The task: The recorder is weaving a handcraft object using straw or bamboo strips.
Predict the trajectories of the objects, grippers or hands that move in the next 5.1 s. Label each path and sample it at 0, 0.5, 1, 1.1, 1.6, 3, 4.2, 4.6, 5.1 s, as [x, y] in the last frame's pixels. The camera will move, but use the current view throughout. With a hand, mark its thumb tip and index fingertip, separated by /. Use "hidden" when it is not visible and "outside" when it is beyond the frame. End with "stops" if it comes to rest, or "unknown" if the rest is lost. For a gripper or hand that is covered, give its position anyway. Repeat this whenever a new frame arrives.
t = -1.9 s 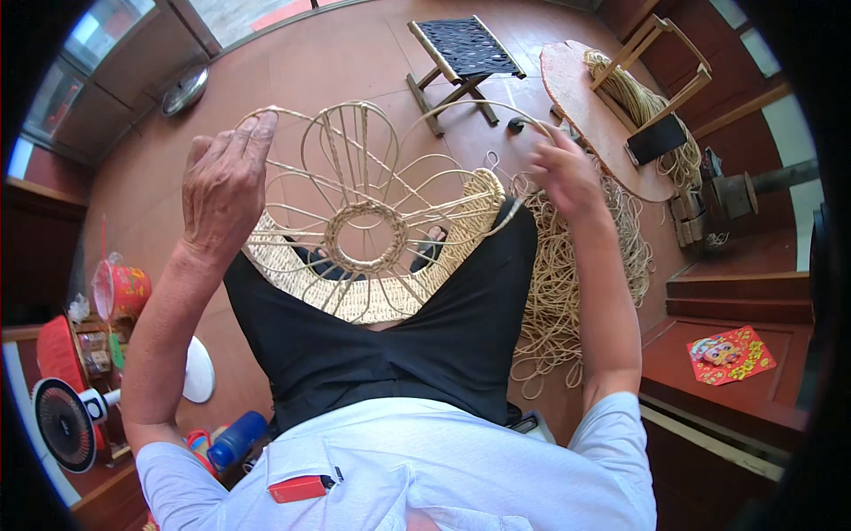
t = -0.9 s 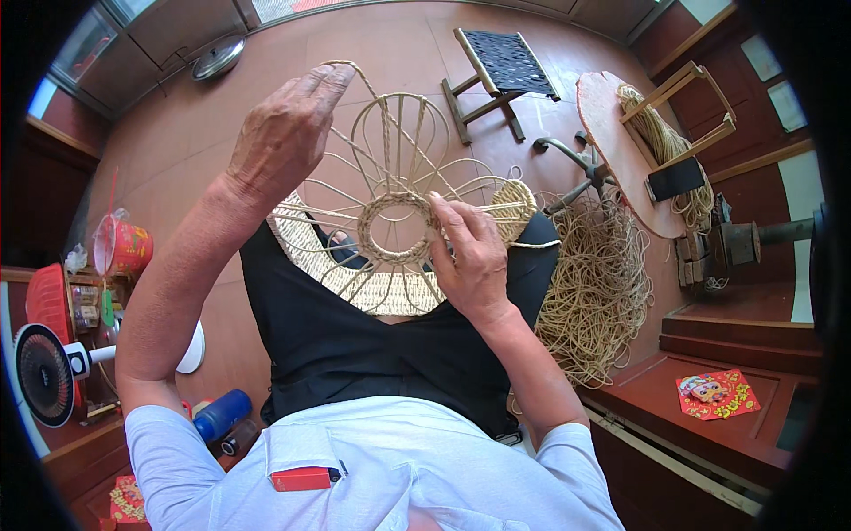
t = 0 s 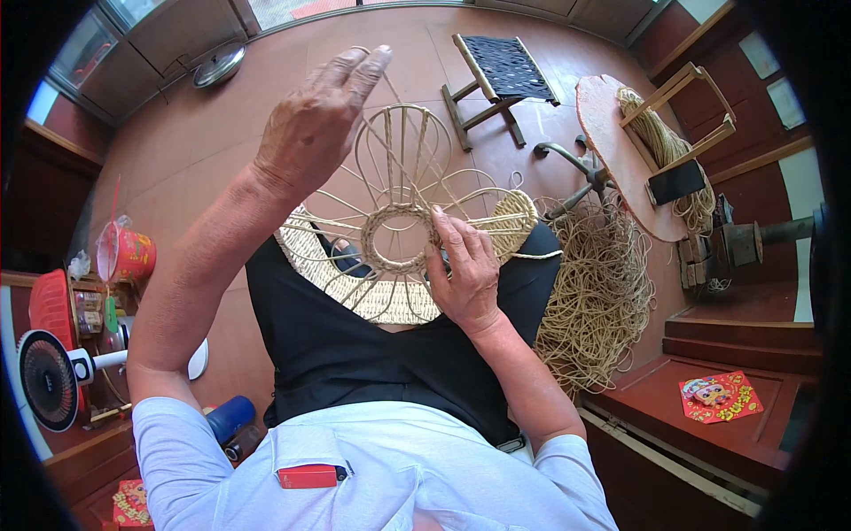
long straw weaving cord: [396, 100] [422, 92] [532, 115] [518, 158] [442, 82] [413, 130] [428, 85] [394, 134] [353, 181]
left hand: [352, 93]/[385, 52] [388, 56]/[400, 40] [549, 34]/[541, 34] [533, 47]/[528, 30] [414, 206]/[453, 146] [415, 84]/[413, 73] [392, 194]/[395, 143] [381, 211]/[376, 177] [311, 196]/[315, 166]
right hand: [437, 246]/[439, 210] [434, 246]/[436, 206] [403, 267]/[437, 204] [405, 266]/[439, 203] [413, 255]/[433, 204] [415, 240]/[410, 189] [422, 241]/[419, 199] [428, 238]/[423, 196] [424, 234]/[401, 200]

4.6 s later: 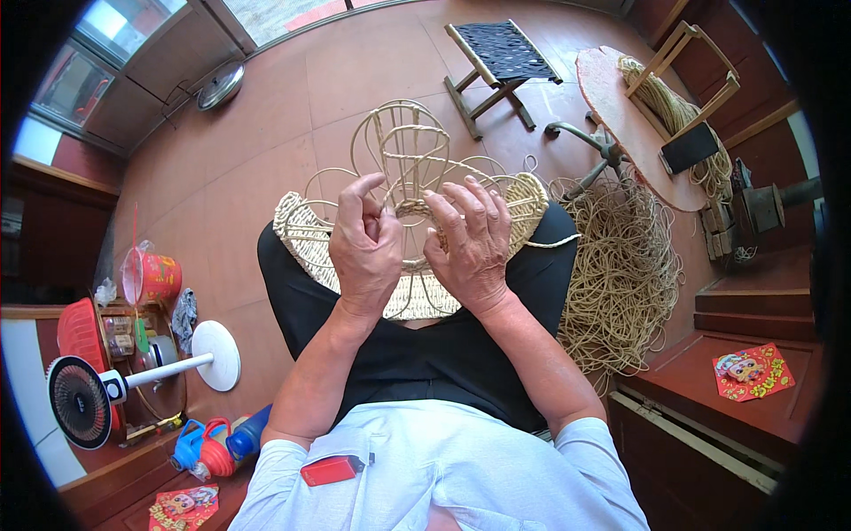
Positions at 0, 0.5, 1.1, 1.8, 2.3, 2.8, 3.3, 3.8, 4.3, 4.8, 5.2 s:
long straw weaving cord: [392, 133] [358, 183] [367, 156] [338, 199] [376, 185] [293, 166] [375, 176] [250, 177] [374, 173] [239, 190] [373, 175]
left hand: [389, 210]/[379, 177] [319, 203]/[318, 174] [351, 116]/[346, 107] [290, 230]/[288, 198] [351, 191]/[353, 160] [215, 168]/[224, 159] [342, 180]/[352, 149] [159, 185]/[166, 181] [338, 175]/[348, 139] [139, 185]/[133, 175] [343, 176]/[351, 161]
right hand: [440, 232]/[428, 191] [435, 228]/[407, 197] [431, 230]/[388, 190] [428, 225]/[388, 198] [422, 226]/[389, 197] [413, 227]/[381, 194] [412, 229]/[384, 196] [410, 228]/[381, 194] [413, 230]/[386, 198] [405, 228]/[375, 194] [410, 230]/[384, 197]

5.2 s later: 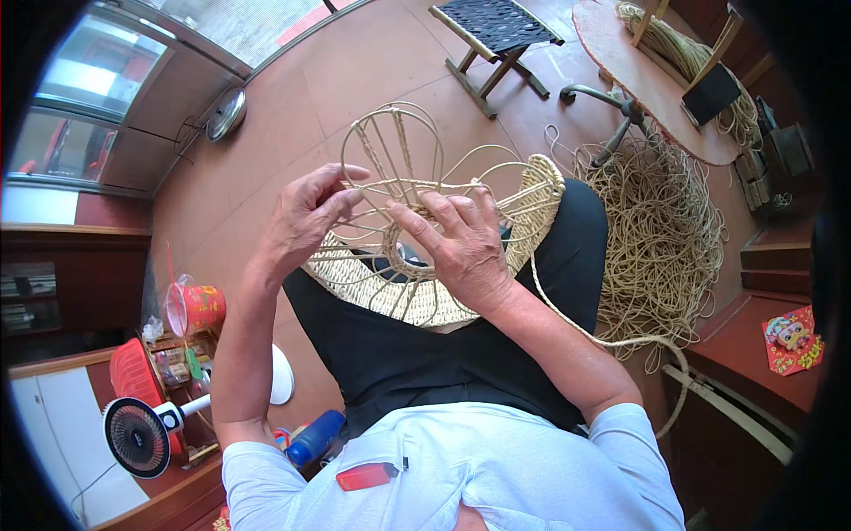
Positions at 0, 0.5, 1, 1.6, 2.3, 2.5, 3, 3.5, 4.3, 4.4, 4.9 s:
long straw weaving cord: [379, 183] [262, 212] [351, 189] [310, 194] [384, 214] [382, 207] [399, 253] [360, 224] [344, 158] [340, 155] [371, 215]
left hand: [348, 192]/[354, 174] [171, 237]/[171, 240] [299, 198]/[303, 173] [224, 212]/[225, 209] [372, 215]/[365, 210] [367, 210]/[356, 209] [404, 279]/[392, 270] [331, 207]/[330, 213] [381, 164]/[359, 142] [385, 160]/[359, 139] [380, 235]/[370, 198]
right hand: [428, 232]/[392, 206] [422, 235]/[382, 205] [423, 236]/[391, 205] [428, 233]/[392, 203] [440, 227]/[400, 201] [441, 225]/[401, 202] [405, 234]/[399, 209] [395, 212]/[408, 202] [403, 218]/[406, 208] [405, 219]/[405, 206] [397, 229]/[403, 209]

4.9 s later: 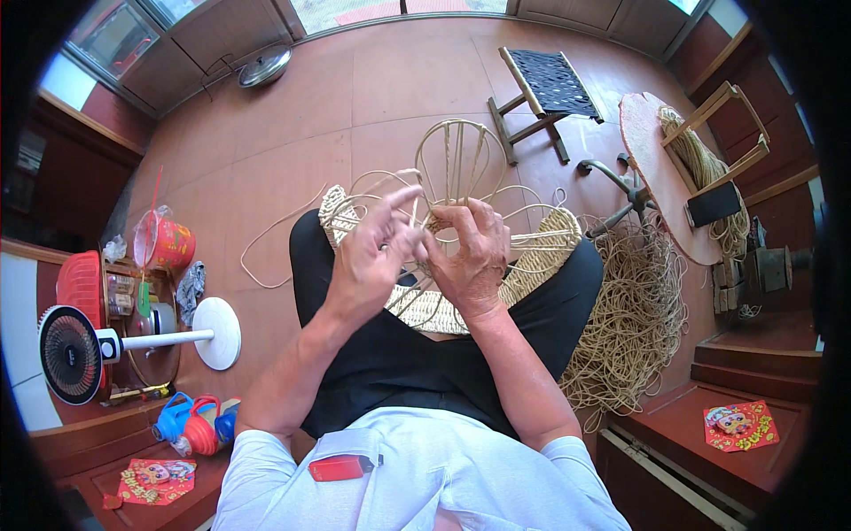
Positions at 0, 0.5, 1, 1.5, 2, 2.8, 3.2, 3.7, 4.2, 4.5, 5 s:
long straw weaving cord: [415, 206] [307, 242] [294, 280] [396, 196] [351, 308] [422, 283] [458, 243] [452, 213] [449, 210] [449, 203] [447, 203]
left hand: [420, 226]/[416, 191] [222, 231]/[245, 226] [188, 370]/[189, 372] [357, 235]/[355, 219] [181, 387]/[176, 387] [419, 235]/[419, 224] [443, 217]/[435, 213] [444, 211]/[438, 207] [447, 211]/[442, 208] [446, 217]/[442, 214] [453, 209]/[446, 199]
right hand: [424, 229]/[439, 212] [421, 215]/[436, 216] [434, 209]/[441, 209] [443, 211]/[446, 207] [446, 211]/[453, 206] [451, 224]/[459, 223] [466, 217]/[469, 207] [463, 198]/[462, 191] [457, 182]/[452, 169] [474, 202]/[464, 166] [465, 196]/[463, 167]

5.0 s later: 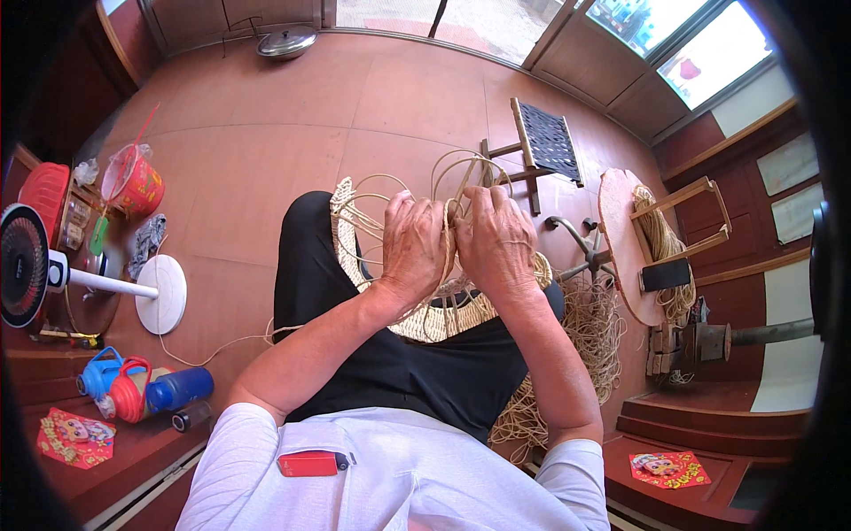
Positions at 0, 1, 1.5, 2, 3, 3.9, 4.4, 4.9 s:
woven straw basket frame with wire loops: [445, 263] [437, 264] [444, 265] [443, 264] [444, 264] [438, 267] [429, 258] [451, 264]
long straw weaving cord: [447, 219] [439, 227] [484, 242] [554, 177] [522, 223] [559, 316] [481, 230] [587, 312]
left hand: [449, 227]/[446, 216] [426, 240]/[442, 224] [438, 252]/[456, 235] [447, 244]/[459, 230] [451, 241]/[457, 231] [466, 262]/[480, 242] [465, 257]/[478, 243] [468, 244]/[477, 234]
right hand: [465, 217]/[471, 192] [460, 238]/[470, 230] [508, 260]/[514, 250] [629, 201]/[639, 192] [474, 219]/[508, 166] [656, 387]/[658, 390] [496, 248]/[497, 235] [643, 367]/[649, 358]

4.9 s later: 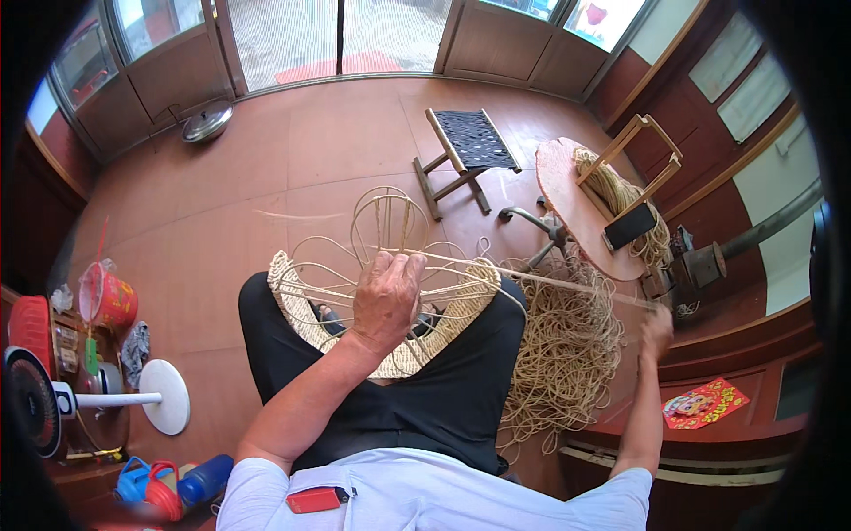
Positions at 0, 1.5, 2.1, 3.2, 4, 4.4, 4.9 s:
woven straw basket frame with wire loops: [386, 303] [370, 305] stops
long straw weaving cord: [552, 281] [332, 288] [262, 340] [318, 365] [397, 278] [364, 279] [392, 283]
left hand: [396, 278]/[399, 266] [260, 302]/[254, 282] [96, 414]/[98, 422] [200, 359]/[195, 342] [385, 263]/[389, 249] [329, 283]/[324, 272] [309, 181]/[308, 173]
right hand: [627, 309]/[630, 298] [379, 286]/[385, 276] [399, 276]/[405, 272] [392, 276]/[401, 272] [394, 281]/[396, 266] [389, 290]/[394, 279] [380, 300]/[378, 266]

